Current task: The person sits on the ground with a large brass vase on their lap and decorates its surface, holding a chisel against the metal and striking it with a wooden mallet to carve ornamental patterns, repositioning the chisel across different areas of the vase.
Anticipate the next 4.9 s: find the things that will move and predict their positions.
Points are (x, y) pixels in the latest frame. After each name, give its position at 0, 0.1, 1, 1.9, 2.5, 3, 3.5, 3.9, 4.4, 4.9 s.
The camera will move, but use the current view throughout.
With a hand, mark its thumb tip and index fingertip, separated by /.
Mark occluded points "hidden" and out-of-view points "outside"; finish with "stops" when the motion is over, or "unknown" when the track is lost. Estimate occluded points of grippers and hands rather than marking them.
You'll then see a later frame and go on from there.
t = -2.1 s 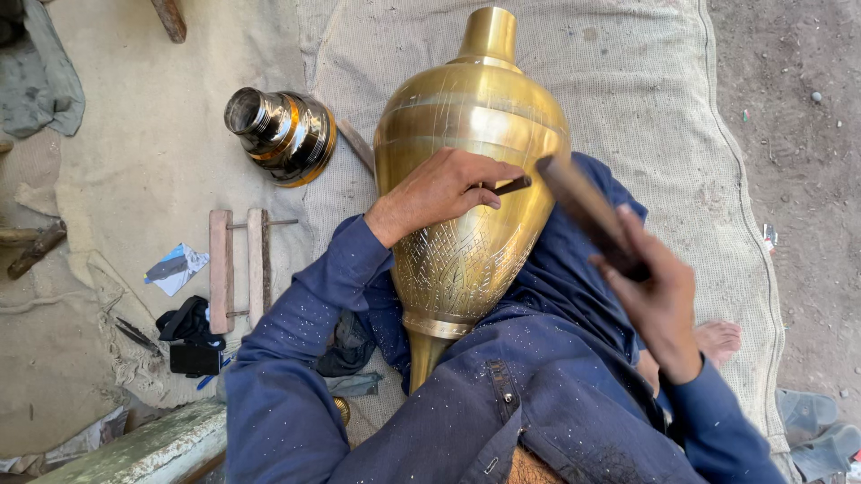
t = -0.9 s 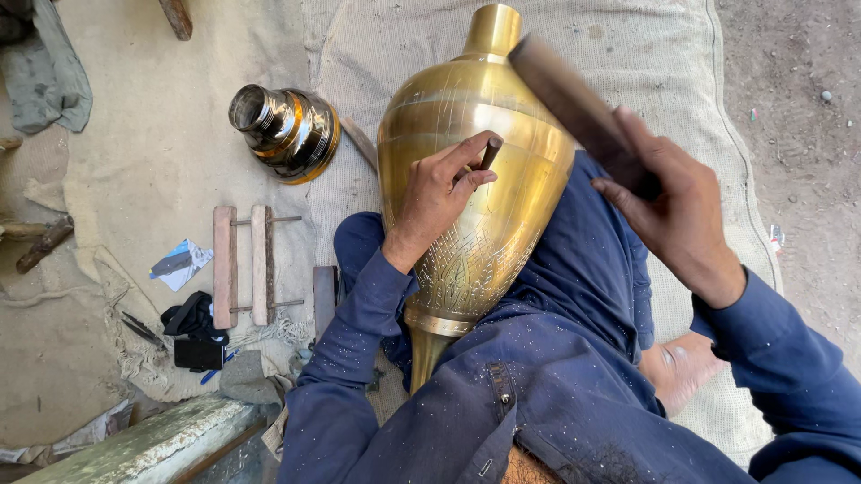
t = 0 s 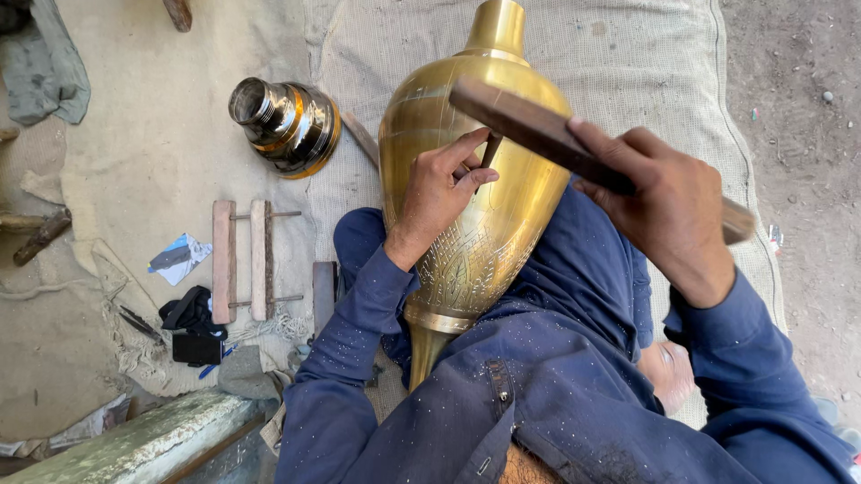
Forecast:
dark wooden mallet stick: (599, 159) (598, 155) (599, 179) (574, 151) (590, 177) (581, 140) (549, 148) (530, 157) (553, 151) (568, 135)
small metal chisel: (487, 160) (488, 156) (480, 167) (483, 171) (466, 168) (441, 185) (445, 188) stops
left hand: (496, 176)/(491, 127) (497, 175)/(491, 128) (488, 184)/(483, 140) (494, 188)/(486, 141) (478, 184)/(470, 150) (457, 182)/(433, 163) (453, 181)/(442, 184) (457, 184)/(439, 175) (460, 183)/(446, 178) (464, 188)/(449, 180)
right hand: (574, 190)/(577, 118) (574, 192)/(573, 123) (583, 203)/(588, 142) (570, 209)/(563, 140) (576, 207)/(574, 135) (554, 155)/(509, 119) (496, 174)/(424, 139) (492, 177)/(426, 144) (504, 182)/(436, 151) (555, 160)/(486, 122)

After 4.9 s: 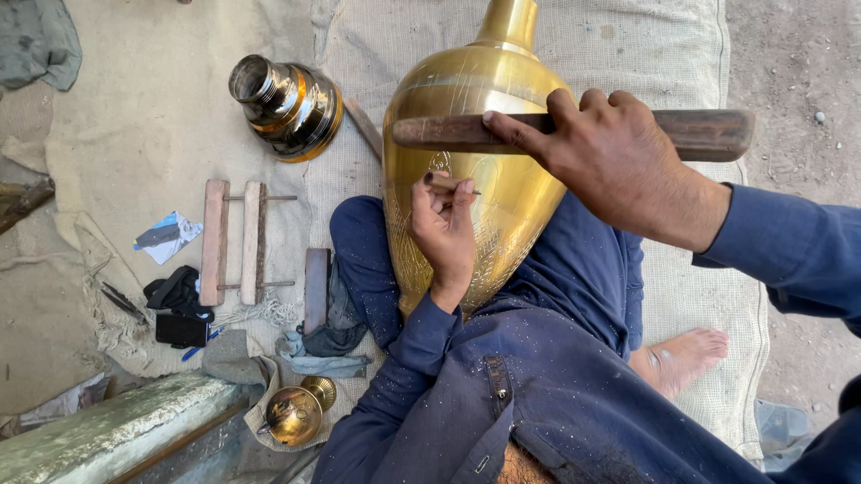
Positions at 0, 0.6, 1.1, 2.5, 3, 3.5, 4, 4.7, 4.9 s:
dark wooden mallet stick: (576, 134) (577, 171) (526, 170) (582, 226) (622, 212) (632, 216) (600, 218) stops
small metal chisel: (451, 184) (456, 188) hidden (526, 173) (527, 171) (525, 171) (522, 175) (508, 176) (513, 174)
left hand: (466, 181)/(452, 173) (468, 183)/(455, 179) (472, 186)/(455, 177) (519, 190)/(555, 154) (517, 191)/(550, 158) (514, 192)/(548, 154) (512, 195)/(545, 159) (502, 192)/(528, 158) (504, 191)/(533, 158)
right hand: (560, 158)/(495, 116) (520, 191)/(454, 159) (520, 191)/(451, 158) (570, 264)/(615, 214) (587, 254)/(630, 215) (586, 263)/(625, 212) (587, 264)/(641, 214) (573, 269)/(618, 221) (584, 268)/(628, 217)

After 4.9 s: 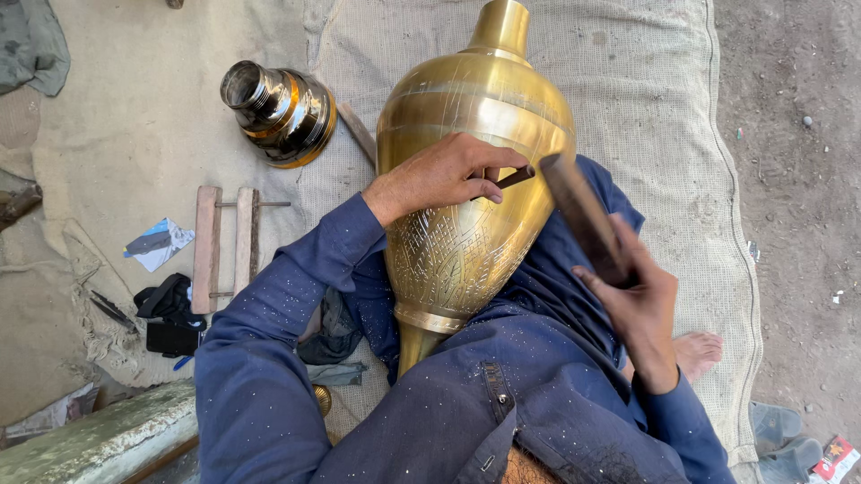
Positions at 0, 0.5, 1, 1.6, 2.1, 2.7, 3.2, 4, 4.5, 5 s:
dark wooden mallet stick: (592, 226) (619, 235) (638, 231) (581, 212) (551, 92) (585, 127) (533, 113) (609, 160) (561, 140) (542, 137)
small metal chisel: (507, 180) (507, 183) (503, 187) (453, 156) (457, 157) (459, 161) (461, 163) (461, 180) stops
left hand: (498, 198)/(527, 164) (497, 203)/(526, 167) (496, 204)/(526, 170) (471, 163)/(450, 129) (473, 162)/(455, 127) (475, 168)/(451, 134) (477, 171)/(453, 138) (475, 179)/(462, 165) (472, 184)/(449, 154) (475, 183)/(450, 151)
right hand: (578, 274)/(622, 222) (583, 268)/(615, 239) (582, 272)/(620, 230) (578, 255)/(601, 195) (576, 156)/(568, 68) (539, 155)/(507, 84) (540, 161)/(512, 92) (554, 184)/(518, 122) (532, 172)/(510, 105) (544, 177)/(515, 114)

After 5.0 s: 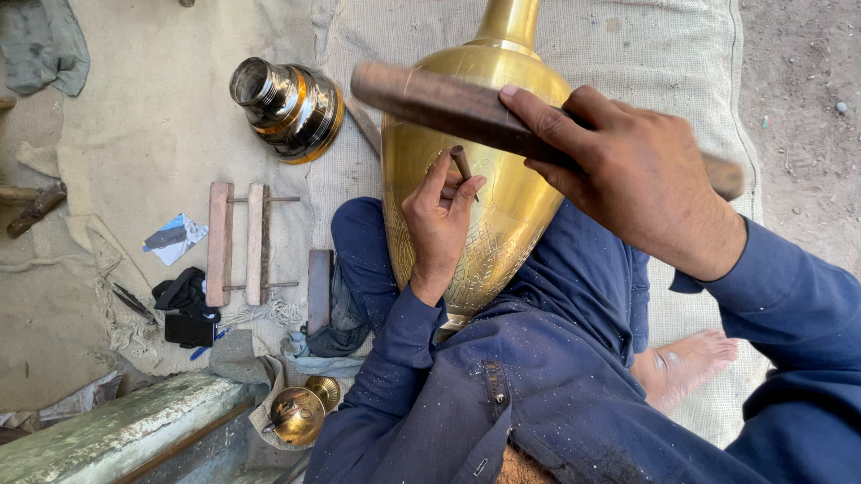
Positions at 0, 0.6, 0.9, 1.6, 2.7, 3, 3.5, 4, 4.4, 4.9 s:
dark wooden mallet stick: (545, 130) (598, 155) (618, 152) (644, 144) (592, 175) (633, 168) (657, 142) (656, 142) (672, 181) (585, 138)
small metal chisel: (465, 171) (468, 179) (436, 176) (446, 183) (452, 179) (453, 178) (465, 159) (487, 150) (479, 147) (456, 173)
left hand: (480, 177)/(454, 145) (482, 185)/(457, 149) (451, 177)/(431, 158) (464, 174)/(450, 174) (459, 176)/(451, 167) (473, 173)/(457, 163) (485, 163)/(472, 145) (501, 166)/(498, 128) (492, 157)/(489, 120) (473, 174)/(448, 156)
right hand: (547, 172)/(516, 107) (543, 182)/(514, 123) (581, 179)/(561, 104) (603, 152)/(545, 103) (558, 192)/(482, 162) (578, 175)/(510, 129) (605, 170)/(563, 104) (626, 187)/(621, 97) (639, 210)/(641, 127) (587, 180)/(566, 101)

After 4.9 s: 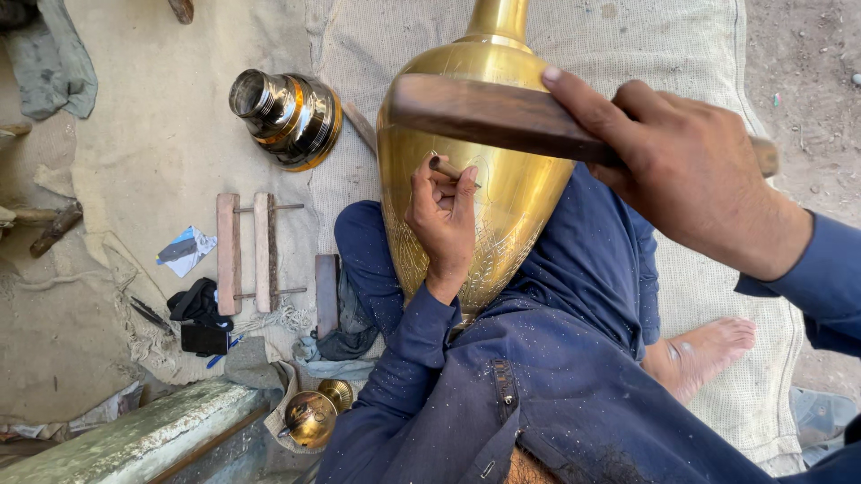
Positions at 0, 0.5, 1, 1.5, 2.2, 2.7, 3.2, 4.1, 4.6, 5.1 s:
dark wooden mallet stick: (579, 129) (627, 140) (667, 153) (645, 166) (630, 212) (599, 136) (654, 191) (609, 244) (630, 280) (634, 230)
small metal chisel: (453, 172) (461, 167) (485, 156) (507, 161) (494, 149) (473, 164) (490, 168) (521, 194) (500, 152) (518, 174)
left hand: (471, 172)/(444, 155) (479, 170)/(465, 171) (499, 170)/(485, 129) (510, 183)/(520, 137) (505, 166)/(506, 120) (488, 177)/(469, 138) (502, 182)/(496, 137) (507, 211)/(538, 185) (500, 170)/(514, 132) (504, 180)/(539, 165)
right hand: (583, 172)/(556, 93) (591, 156)/(531, 103) (631, 188)/(613, 109) (615, 220)/(648, 142) (609, 259)/(649, 202) (594, 193)/(595, 111) (609, 204)/(606, 124) (592, 286)/(647, 231) (573, 283)/(593, 268) (579, 260)/(601, 257)

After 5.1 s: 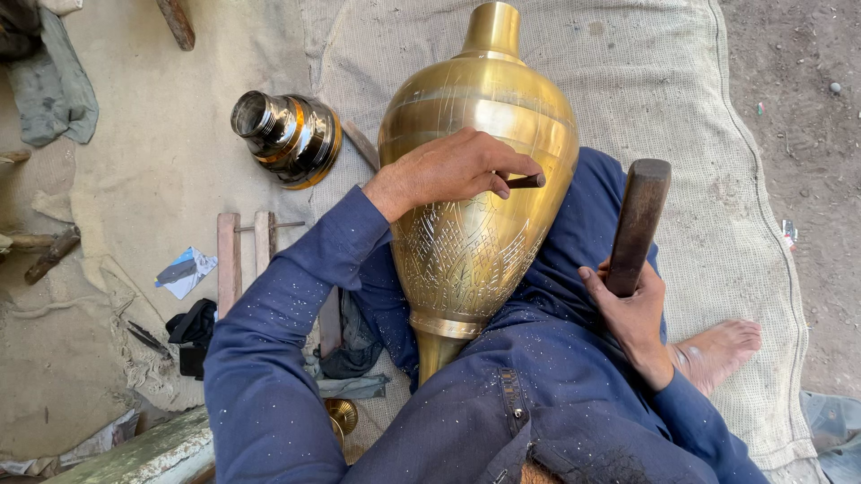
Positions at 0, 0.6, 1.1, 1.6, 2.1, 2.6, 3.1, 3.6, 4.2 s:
dark wooden mallet stick: (635, 235) (582, 224) (598, 218) (632, 204) (602, 181) (636, 213) (659, 221) (624, 167) (576, 97)
small metal chisel: (519, 183) (520, 202) (520, 187) (515, 168) (494, 159) (512, 176) (512, 180) (497, 162) (461, 160)
left hand: (505, 189)/(539, 173) (508, 203)/(537, 199) (509, 196)/(540, 180) (512, 183)/(536, 149) (498, 176)/(503, 137) (500, 190)/(533, 160) (501, 193)/(533, 167) (497, 180)/(511, 139) (474, 175)/(456, 138)
right hand: (582, 267)/(603, 264) (569, 241)/(608, 241) (554, 246)/(582, 244) (579, 255)/(601, 238) (615, 235)/(646, 217) (591, 251)/(617, 241) (593, 250)/(615, 250) (602, 225)/(627, 200) (583, 165)/(582, 77)

